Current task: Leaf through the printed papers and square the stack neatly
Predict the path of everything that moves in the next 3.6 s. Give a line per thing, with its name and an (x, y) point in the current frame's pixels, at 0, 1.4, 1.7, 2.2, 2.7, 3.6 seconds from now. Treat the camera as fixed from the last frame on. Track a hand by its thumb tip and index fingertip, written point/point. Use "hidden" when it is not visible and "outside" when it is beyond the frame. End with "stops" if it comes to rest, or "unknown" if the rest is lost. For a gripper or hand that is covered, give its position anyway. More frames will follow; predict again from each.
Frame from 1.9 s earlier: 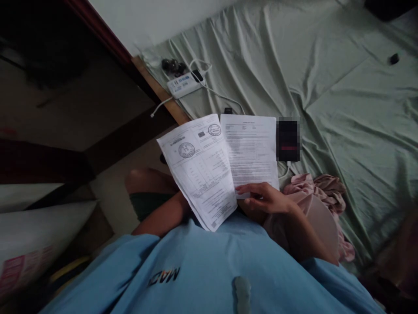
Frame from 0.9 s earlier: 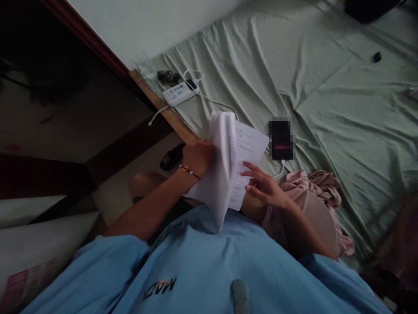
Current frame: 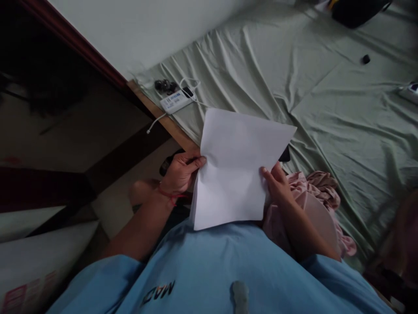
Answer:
stack of printed white papers: (237, 167) (233, 169) (231, 172) (236, 173) (238, 174) (235, 178)
left hand: (208, 161)/(206, 155) (210, 159)/(213, 159) (209, 158)/(210, 160) (210, 161)/(215, 165) (210, 165)/(213, 173) (211, 172)/(217, 173)
right hand: (263, 169)/(263, 156) (259, 170)/(257, 166) (257, 167)/(253, 168) (263, 161)/(263, 159) (266, 157)/(262, 167) (245, 142)/(241, 144)

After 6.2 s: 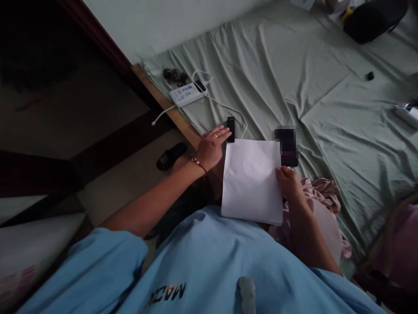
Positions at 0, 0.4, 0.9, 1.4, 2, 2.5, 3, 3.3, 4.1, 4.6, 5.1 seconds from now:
stack of printed white papers: (253, 181) (252, 180) (254, 172) (256, 162) (248, 159) (249, 161) (249, 160) (249, 160) (249, 158) (249, 159) (252, 156)
left hand: (219, 142)/(232, 134) (226, 143)/(235, 140) (226, 145)/(227, 138) (228, 150)/(225, 163) (224, 150)/(222, 161) (223, 151)/(222, 161) (224, 151)/(221, 162) (223, 151)/(221, 162) (224, 154)/(219, 162) (226, 154)/(222, 161) (227, 153)/(226, 155)

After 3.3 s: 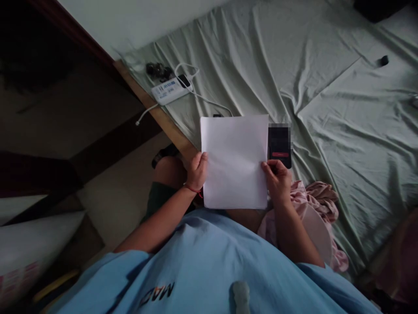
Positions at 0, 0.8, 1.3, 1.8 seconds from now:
left hand: (206, 153)/(205, 164) (208, 155)/(203, 164) (209, 156)/(207, 163) (210, 155)/(210, 157)

